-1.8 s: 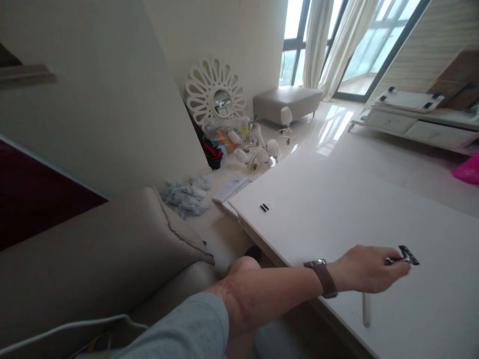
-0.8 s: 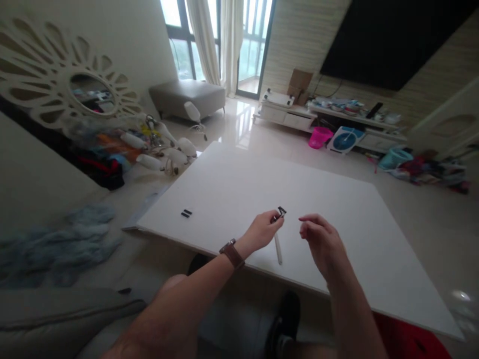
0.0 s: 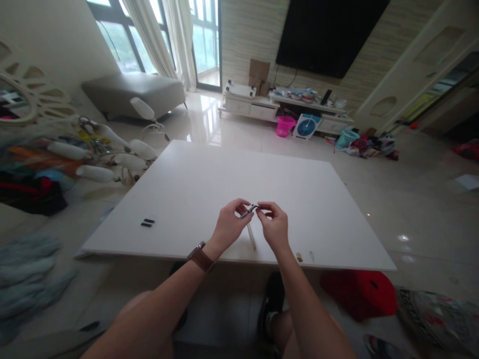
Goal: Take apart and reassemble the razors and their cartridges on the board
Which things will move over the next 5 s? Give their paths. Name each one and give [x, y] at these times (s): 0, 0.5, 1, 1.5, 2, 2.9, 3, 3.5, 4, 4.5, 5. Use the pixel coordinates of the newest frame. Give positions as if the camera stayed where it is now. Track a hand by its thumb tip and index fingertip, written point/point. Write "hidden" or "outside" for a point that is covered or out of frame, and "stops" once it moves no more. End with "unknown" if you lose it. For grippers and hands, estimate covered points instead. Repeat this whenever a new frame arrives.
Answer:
black and silver razor handle: [245, 213] [243, 208] [245, 214] [245, 211] [238, 210] [243, 215] [243, 215] [241, 224] [243, 219] stops
left hand: [251, 213]/[252, 208] [252, 206]/[254, 199] [256, 210]/[257, 204] [257, 209]/[257, 203] [249, 205]/[247, 204] [253, 207]/[251, 206] [254, 208]/[253, 207] [255, 211]/[255, 211] stops
right hand: [257, 209]/[257, 206] [260, 204]/[262, 198] [263, 209]/[264, 199] [262, 208]/[264, 196] [252, 208]/[255, 200] [256, 206]/[253, 199] [256, 206]/[251, 200] [255, 207]/[251, 205] stops

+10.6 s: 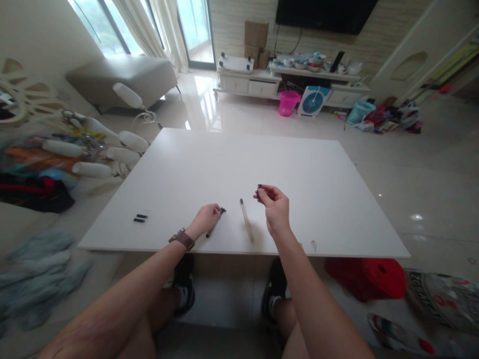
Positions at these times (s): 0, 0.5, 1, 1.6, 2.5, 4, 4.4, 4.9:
black and silver razor handle: [215, 222] [186, 231] stops
dark razor cartridge with green strip: [259, 189] [242, 202] [233, 202] [233, 202] [227, 197] stops
slim off-white brush: [246, 220] [246, 220] [246, 220] [245, 216] [242, 196] [243, 198] [248, 196] [248, 195]
left hand: [219, 214]/[221, 213] [239, 199]/[239, 204] [236, 203]/[232, 202] [234, 202]/[232, 200] [228, 196]/[228, 194] stops
right hand: [259, 189]/[260, 187] [244, 202]/[241, 205] [235, 205]/[230, 204] [244, 221]/[245, 216] [246, 197]/[246, 201] [247, 200]/[247, 204] [249, 198]/[247, 199] [249, 197]/[246, 199]

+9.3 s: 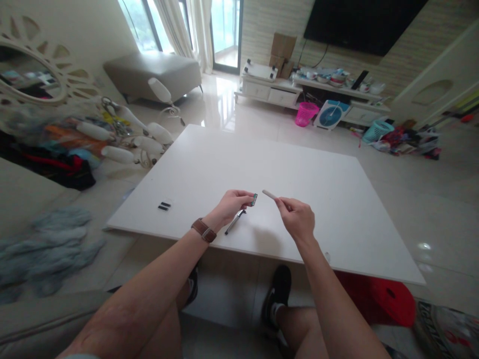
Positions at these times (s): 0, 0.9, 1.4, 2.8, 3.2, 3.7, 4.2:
slim off-white brush: [276, 199] [272, 203] [275, 200] [280, 196] [288, 194] [275, 201] [281, 197]
right hand: [275, 201]/[274, 203] [272, 203]/[271, 206] [274, 201]/[273, 204] [281, 198]/[280, 206] [286, 194]/[283, 201] [277, 199]/[273, 207] [281, 197]/[279, 205]

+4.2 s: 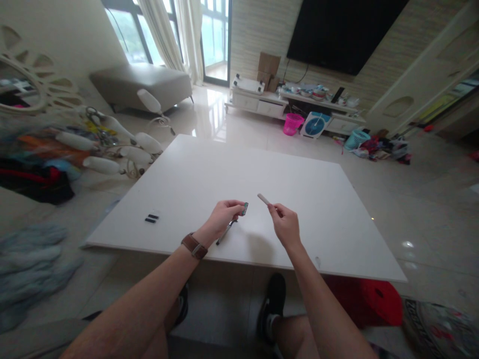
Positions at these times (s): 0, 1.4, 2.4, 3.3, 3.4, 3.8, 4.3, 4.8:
slim off-white brush: [270, 205] [259, 217] [263, 211] [279, 202] [272, 206] [267, 209] [271, 207] [264, 211]
right hand: [270, 205]/[268, 213] [262, 215]/[267, 228] [266, 208]/[268, 222] [281, 201]/[276, 212] [275, 204]/[272, 215] [269, 207]/[271, 222] [273, 204]/[270, 214] [265, 211]/[267, 222]

